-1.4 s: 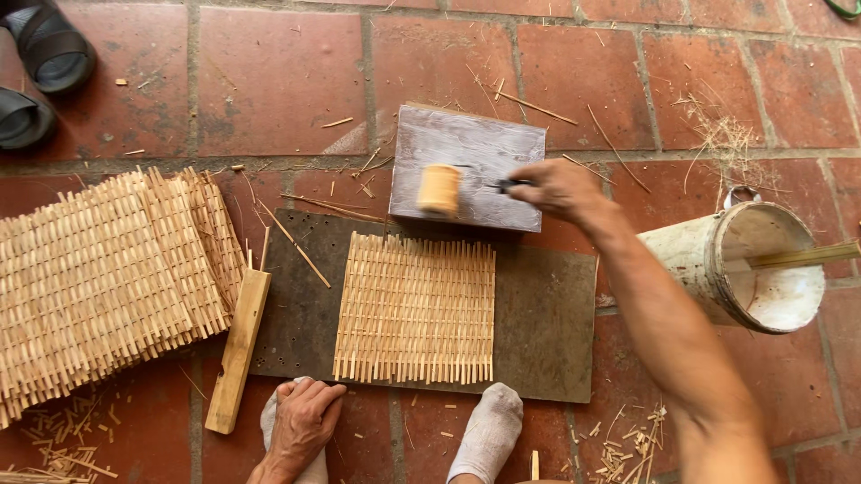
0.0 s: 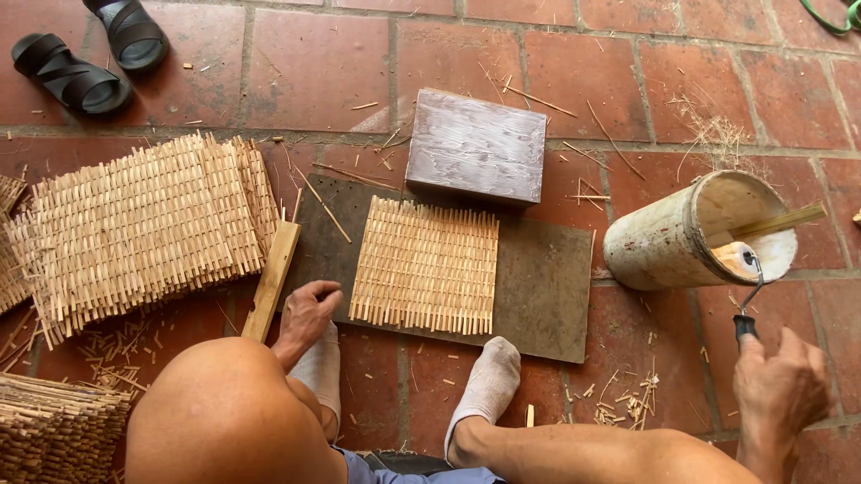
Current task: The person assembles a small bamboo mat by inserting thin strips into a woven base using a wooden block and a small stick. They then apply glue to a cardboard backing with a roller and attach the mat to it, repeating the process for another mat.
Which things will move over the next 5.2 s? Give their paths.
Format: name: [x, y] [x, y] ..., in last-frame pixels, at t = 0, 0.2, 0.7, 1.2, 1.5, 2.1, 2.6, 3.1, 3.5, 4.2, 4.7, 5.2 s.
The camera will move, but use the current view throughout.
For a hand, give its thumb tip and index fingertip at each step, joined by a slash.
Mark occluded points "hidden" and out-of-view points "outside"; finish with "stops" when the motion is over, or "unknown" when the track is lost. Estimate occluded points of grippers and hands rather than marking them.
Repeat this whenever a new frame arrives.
woven bamboo mat: [426, 266] [426, 266] [424, 272] [464, 194] [466, 166] [469, 161] [470, 160] [475, 152] [476, 150] [473, 175] [472, 193] [471, 205]
left hand: [337, 293]/[336, 285] [348, 272]/[343, 261] [356, 273]/[351, 265] [340, 199]/[348, 197] [371, 157]/[367, 131] [395, 152]/[396, 144] [400, 157]/[402, 146] [408, 158]/[408, 152] [409, 157]/[413, 152] [403, 175]/[404, 173] [401, 192]/[401, 188] [398, 209]/[396, 204]
right hand: [747, 342]/[777, 339] [644, 312]/[645, 305] [493, 282]/[494, 277] [570, 217]/[556, 216] [543, 192]/[541, 181] [528, 184]/[526, 179] [528, 183]/[527, 182] [539, 175]/[542, 174] [541, 174]/[544, 172] [539, 203]/[544, 200] [537, 229]/[542, 226] [534, 245]/[537, 242]

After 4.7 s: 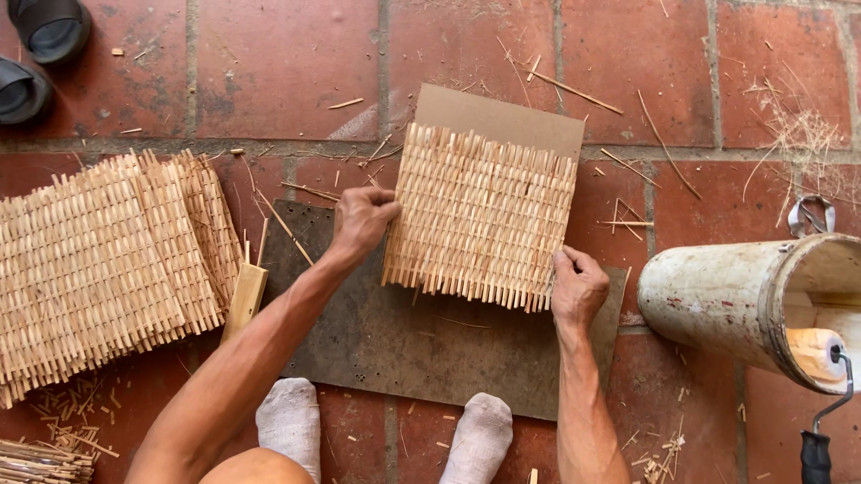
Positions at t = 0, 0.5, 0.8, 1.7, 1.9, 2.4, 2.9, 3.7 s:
woven bamboo mat: [480, 218] [475, 232] [480, 212] [506, 201] [504, 233] [469, 252] [456, 241] outside
left hand: [394, 203]/[396, 195] [390, 225]/[389, 216] [393, 209]/[395, 203] [383, 207]/[386, 197] [376, 240]/[374, 223] [326, 275]/[328, 255] [248, 273]/[244, 236] outside
right hand: [559, 249]/[565, 244] [554, 267]/[558, 261] [563, 246]/[565, 238] [594, 258]/[602, 249] [592, 288]/[602, 278] [593, 315]/[600, 295] [639, 273]/[652, 245] [86, 60]/[71, 21]

